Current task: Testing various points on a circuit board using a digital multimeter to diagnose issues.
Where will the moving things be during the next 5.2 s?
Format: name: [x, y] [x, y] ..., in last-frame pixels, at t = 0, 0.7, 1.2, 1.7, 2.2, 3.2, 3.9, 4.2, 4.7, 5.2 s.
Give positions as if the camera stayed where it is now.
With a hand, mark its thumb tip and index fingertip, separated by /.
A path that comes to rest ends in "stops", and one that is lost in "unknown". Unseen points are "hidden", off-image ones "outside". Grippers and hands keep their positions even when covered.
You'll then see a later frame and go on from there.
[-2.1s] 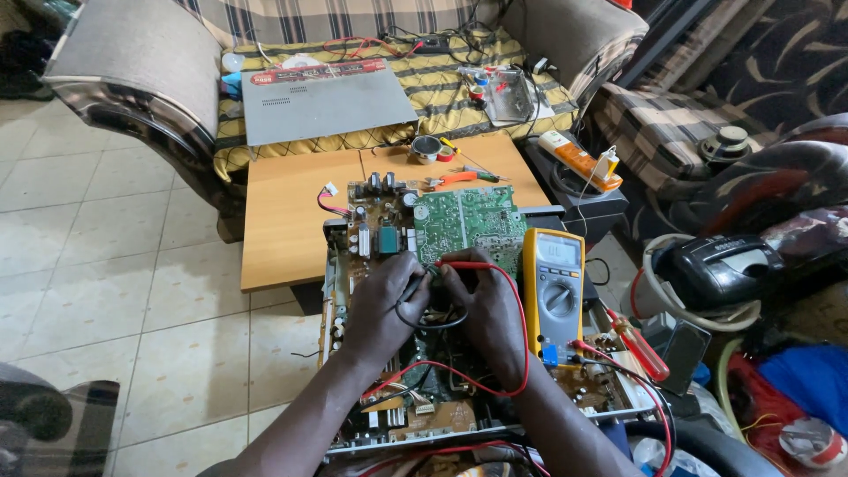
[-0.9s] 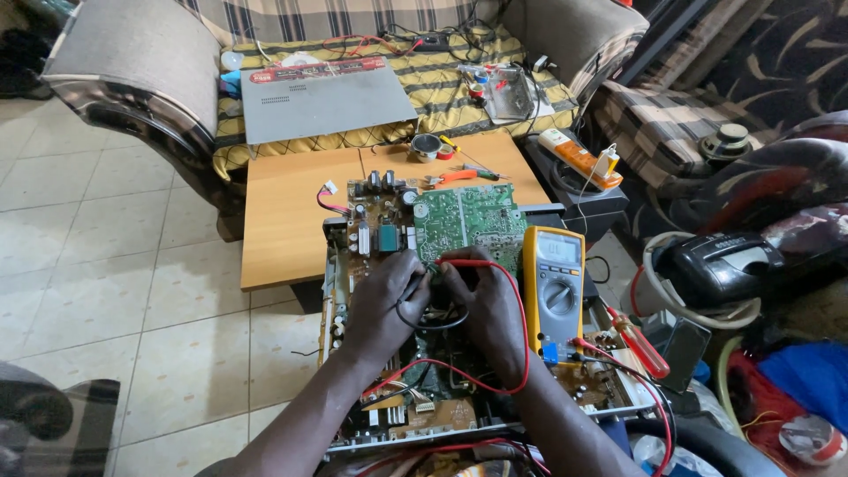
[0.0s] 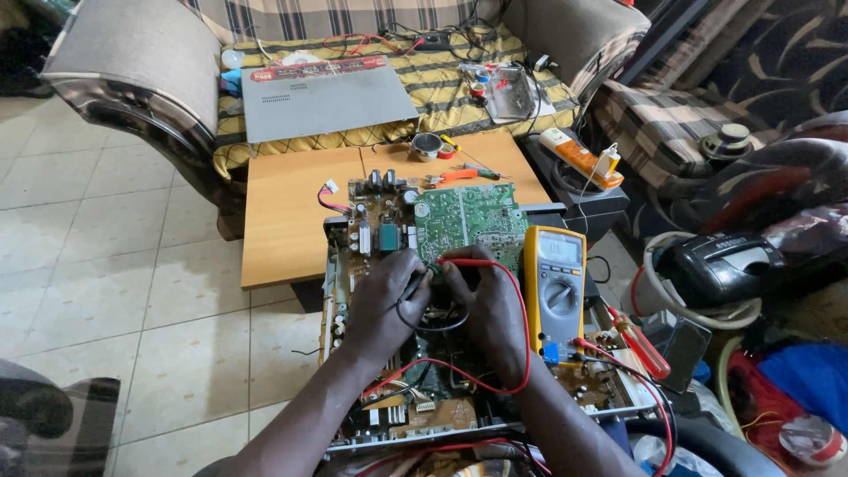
black multimeter probe: [413, 284] [399, 253] [409, 252] [414, 254] [414, 253] [416, 254] [396, 254] [402, 260] stops
left hand: [428, 275]/[425, 275] [418, 257]/[414, 250] [419, 254]/[419, 250] [422, 255]/[421, 253] [423, 254]/[422, 254] [423, 256]/[422, 253] [413, 253]/[411, 246] [413, 260]/[417, 249] [417, 266]/[418, 257] [414, 263]/[414, 259]
right hand: [437, 268]/[437, 256] [440, 270]/[440, 256] [439, 269]/[440, 254] [439, 268]/[441, 254] [439, 269]/[441, 256] [440, 270]/[441, 255] [455, 256]/[456, 247] [449, 261]/[451, 253] [453, 257]/[447, 249] [444, 266]/[440, 254]

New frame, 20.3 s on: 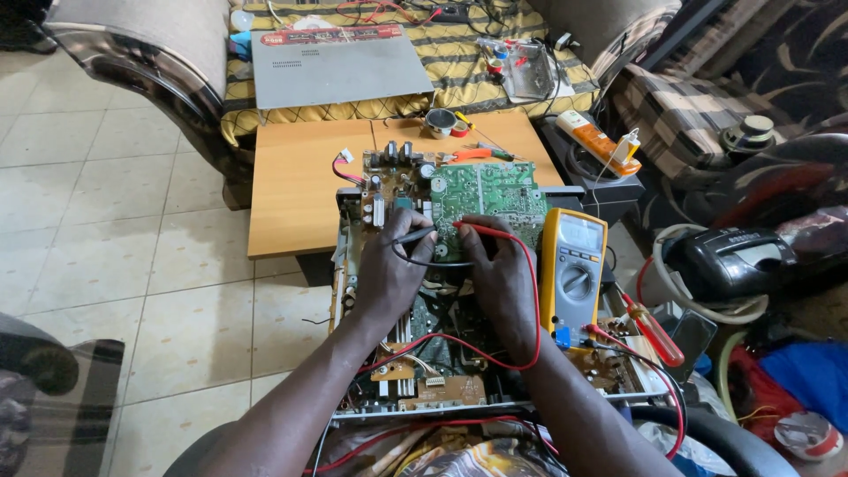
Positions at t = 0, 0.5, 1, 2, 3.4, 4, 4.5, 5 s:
red multimeter probe: [484, 229] [483, 230] [483, 229] [486, 229] [489, 224] [488, 203] stops
right hand: [458, 230]/[458, 217] [458, 230]/[458, 217] [457, 229]/[458, 218] [469, 226]/[463, 217] [465, 225]/[466, 209] [463, 209]/[462, 203] stops

